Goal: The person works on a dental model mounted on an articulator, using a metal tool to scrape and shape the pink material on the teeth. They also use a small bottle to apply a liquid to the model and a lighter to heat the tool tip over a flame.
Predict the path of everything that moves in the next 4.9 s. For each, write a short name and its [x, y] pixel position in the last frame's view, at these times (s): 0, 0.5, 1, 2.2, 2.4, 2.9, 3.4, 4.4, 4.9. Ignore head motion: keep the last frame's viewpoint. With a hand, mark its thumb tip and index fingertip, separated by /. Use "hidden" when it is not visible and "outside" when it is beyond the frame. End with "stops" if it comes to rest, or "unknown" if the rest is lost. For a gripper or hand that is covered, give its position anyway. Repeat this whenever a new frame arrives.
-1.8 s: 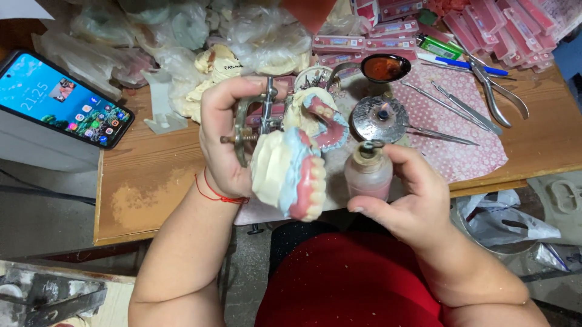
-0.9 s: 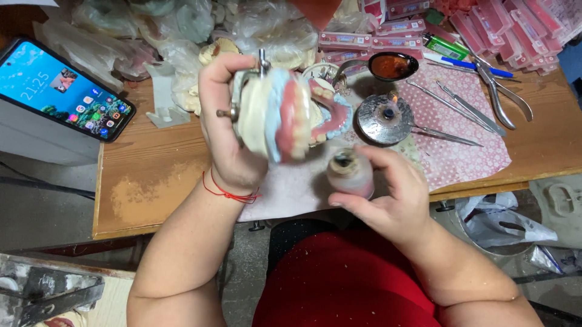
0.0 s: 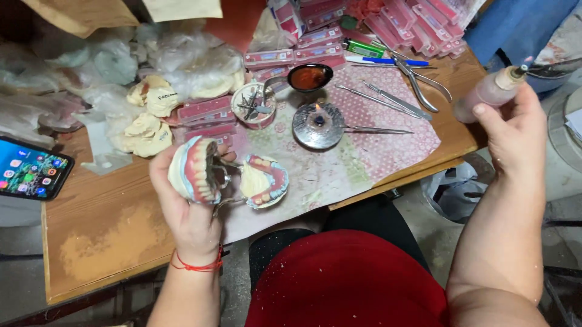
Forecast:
dental model on articulator: [226, 175] [247, 175] [254, 183] [256, 190] stops
plastic alcohol torch bottle: [486, 94] [457, 107] stops
thin metal wax carver: [376, 101] [376, 101] [419, 105] [335, 200] [337, 196] [333, 191] stops
left hand: [210, 178]/[185, 151] [246, 187]/[227, 163] [259, 194]/[236, 181] [259, 199]/[238, 194] stops
right hand: [475, 105]/[495, 81] [406, 112]/[407, 104] [431, 111]/[418, 93] [291, 193]/[299, 195] [293, 190]/[301, 191] stops

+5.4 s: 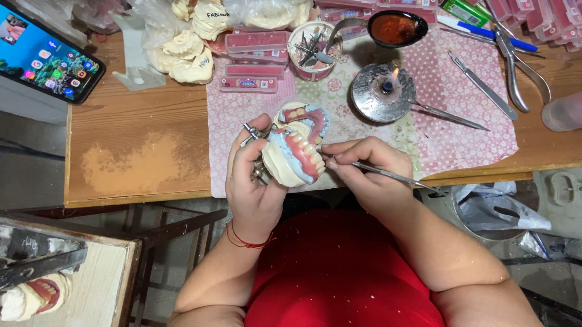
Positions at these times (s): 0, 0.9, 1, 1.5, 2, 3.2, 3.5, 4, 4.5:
dental model on articulator: [291, 146] [293, 146] [292, 146] [292, 147] [287, 142] [200, 139] [33, 263] outside [335, 231]
thin metal wax carver: [382, 172] [382, 169] [383, 170] [382, 169] outside [445, 63] [455, 78] stops
left hand: [292, 158]/[268, 146] [292, 158]/[269, 146] [291, 157]/[269, 146] [292, 157]/[268, 146] [288, 162]/[267, 134] [196, 160]/[192, 141] [36, 292]/[30, 255] outside [338, 274]/[323, 207]
right hand: [327, 161]/[337, 161] [329, 155]/[340, 158] [328, 155]/[340, 158] [331, 161]/[345, 162] [443, 21]/outside [465, 88]/[470, 73] [291, 197]/[316, 128] [193, 296]/[164, 280] [390, 265]/[365, 185]

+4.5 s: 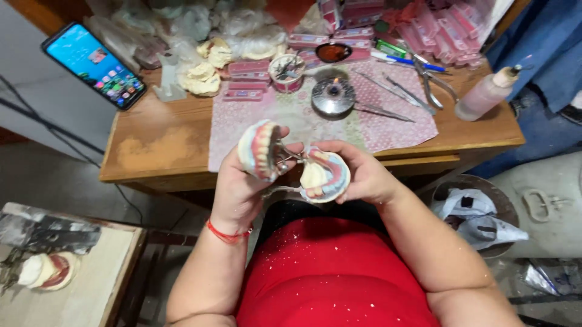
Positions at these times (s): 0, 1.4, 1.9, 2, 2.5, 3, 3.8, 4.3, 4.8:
dental model on articulator: [291, 165] [328, 134] [319, 142] [323, 146] [322, 146] [329, 150] [324, 147] [287, 126] [280, 120]
left hand: [284, 172]/[277, 136] [330, 112]/[326, 89] [323, 118]/[320, 92] [324, 122]/[321, 97] [327, 120]/[321, 96] [330, 123]/[334, 107] [337, 166]/[321, 114] [296, 145]/[281, 101] [291, 151]/[275, 96]
right hand: [338, 203]/[319, 147] [348, 197]/[355, 136] [343, 211]/[350, 148] [346, 210]/[352, 149] [340, 209]/[347, 149] [344, 199]/[346, 145] [333, 179]/[342, 131] [412, 101]/[410, 89] [350, 109]/[352, 107]

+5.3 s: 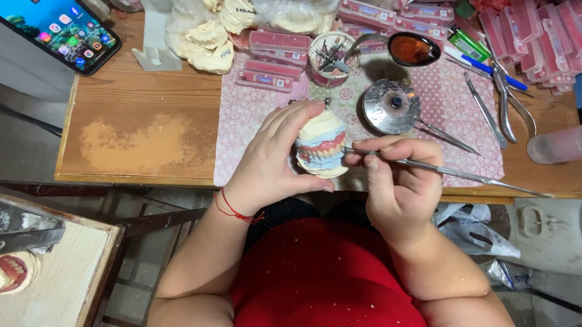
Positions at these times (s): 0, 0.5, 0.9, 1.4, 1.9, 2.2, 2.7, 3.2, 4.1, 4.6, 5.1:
thin metal wax carver: [446, 171] [436, 173] [437, 171] [439, 173] [444, 166] [445, 168] [455, 163] [423, 201] [410, 205] [429, 194] [439, 176]
right hand: [373, 157]/[393, 158] [367, 157]/[383, 158] [369, 158]/[383, 162] [368, 157]/[380, 160] [368, 156]/[381, 157] [369, 158]/[376, 158] [372, 158]/[388, 158] [363, 173]/[382, 178] [355, 177]/[377, 183] [365, 171]/[385, 176] [374, 162]/[393, 164]

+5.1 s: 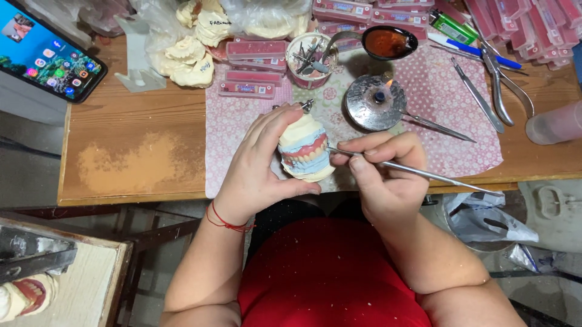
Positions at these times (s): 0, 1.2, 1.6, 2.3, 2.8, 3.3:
thin metal wax carver: [414, 171] [407, 183] [412, 164] [415, 153] [416, 187] [415, 189]
right hand: [356, 159]/[375, 159] [348, 167]/[366, 168] [356, 156]/[374, 155] [357, 155]/[376, 153] [353, 164]/[368, 169] [345, 163]/[361, 168]

